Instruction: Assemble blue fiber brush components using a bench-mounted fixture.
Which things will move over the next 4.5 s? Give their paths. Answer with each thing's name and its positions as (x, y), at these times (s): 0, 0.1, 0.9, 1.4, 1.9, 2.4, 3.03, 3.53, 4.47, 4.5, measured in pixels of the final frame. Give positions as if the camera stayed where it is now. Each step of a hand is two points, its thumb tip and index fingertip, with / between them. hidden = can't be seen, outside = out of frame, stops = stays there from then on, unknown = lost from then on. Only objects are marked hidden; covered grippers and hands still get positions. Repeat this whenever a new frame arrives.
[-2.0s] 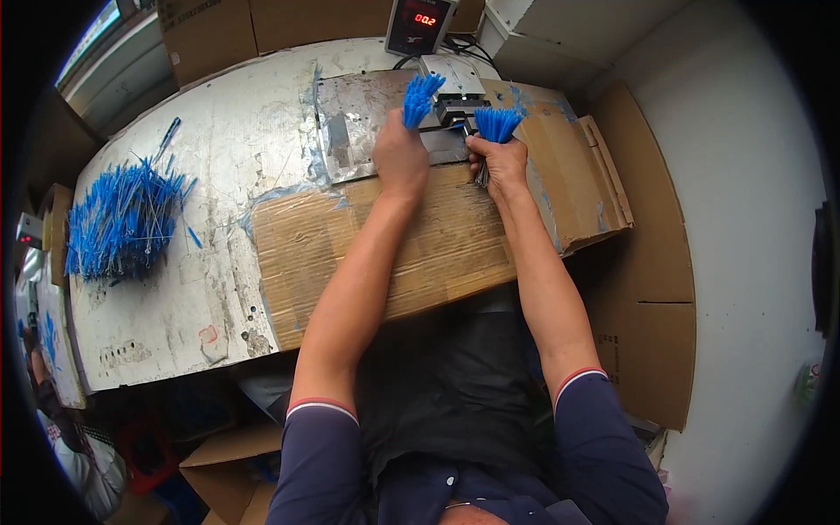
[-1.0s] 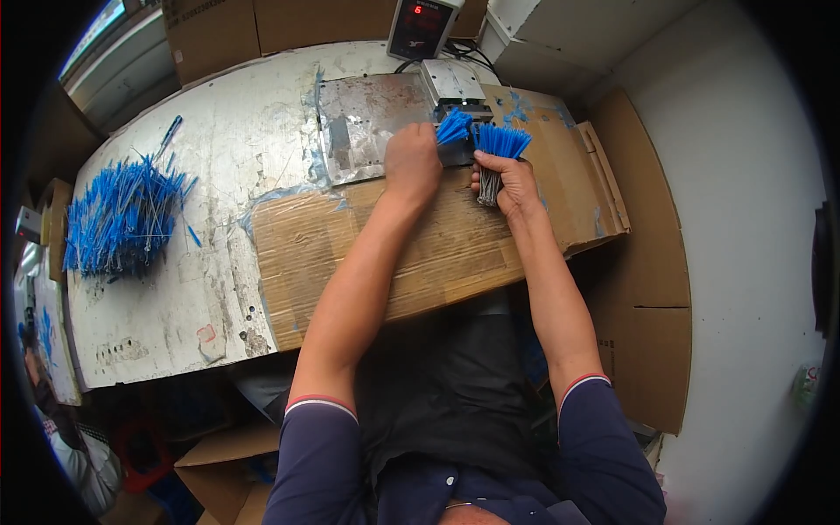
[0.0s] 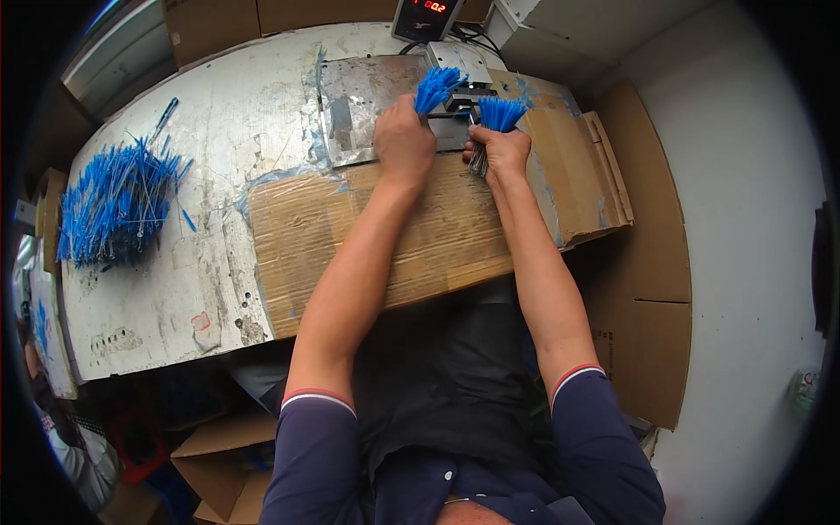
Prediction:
bundle of blue brushes: (436, 89) (443, 94) (453, 110) (430, 91) (448, 102) (455, 108) (430, 91) (447, 105) (457, 97) (457, 95)
bundle of blue brushes: (497, 122) (501, 125) (496, 128) (495, 122) (501, 128) (506, 136) (498, 127) (498, 128) (514, 129) (515, 128)
left hand: (417, 114)/(416, 104) (422, 115)/(421, 105) (424, 126)/(428, 118) (413, 113)/(410, 106) (423, 121)/(424, 109) (426, 125)/(431, 114) (410, 117)/(409, 107) (421, 125)/(424, 116) (436, 121)/(435, 113) (435, 120)/(434, 111)
right hand: (472, 127)/(477, 128) (474, 127)/(479, 128) (472, 138)/(475, 138) (469, 133)/(471, 136) (478, 125)/(478, 131) (478, 140)/(486, 140) (470, 131)/(476, 133) (475, 130)/(475, 132) (489, 130)/(487, 133) (490, 131)/(487, 133)

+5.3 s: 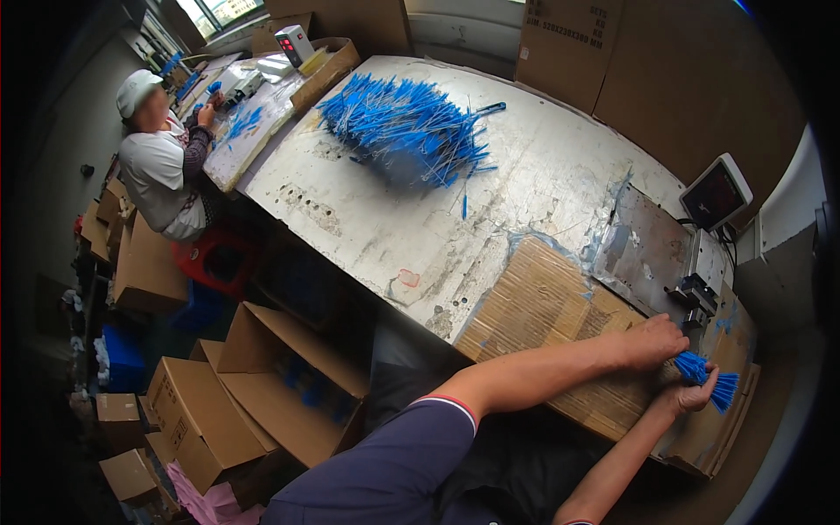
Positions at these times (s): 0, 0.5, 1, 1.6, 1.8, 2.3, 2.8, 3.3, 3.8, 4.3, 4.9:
bundle of blue brushes: (689, 365) (684, 358) (680, 357) (677, 354) (690, 349) (690, 326) (689, 323) (683, 304) (682, 300) (665, 282) (664, 280)
bundle of blue brushes: (718, 388) (715, 370) (712, 367) (709, 365) (717, 372) (707, 341) (706, 340) (704, 340) (699, 338) (684, 329) (687, 337)
left hand: (667, 353)/(673, 348) (667, 353)/(671, 346) (662, 353)/(671, 344) (659, 353)/(670, 343) (678, 353)/(686, 346) (686, 339)/(689, 322) (686, 335)/(687, 322) (684, 314)/(689, 301) (689, 309)/(693, 298) (677, 298)/(679, 296) (676, 301)/(672, 301)
right hand: (716, 365)/(710, 360) (708, 354)/(701, 348) (706, 350)/(697, 348) (702, 348)/(696, 344) (713, 356)/(704, 353) (693, 334)/(692, 329) (694, 332)/(691, 326) (694, 326)/(685, 332) (685, 329)/(684, 326) (669, 324)/(669, 318) (668, 328)/(672, 324)

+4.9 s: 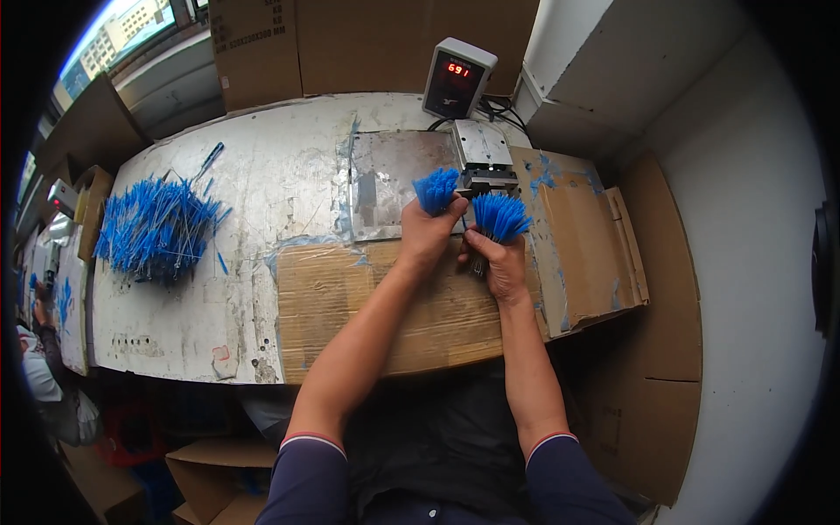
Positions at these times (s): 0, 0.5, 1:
bundle of blue brushes: (436, 193) (411, 188) (417, 189)
bundle of blue brushes: (497, 224) (517, 207) (517, 204)
left hand: (462, 202)/(459, 205) (432, 183)/(435, 192) (435, 185)/(437, 195)
right hand: (470, 230)/(474, 223) (489, 216)/(500, 214) (489, 214)/(499, 211)

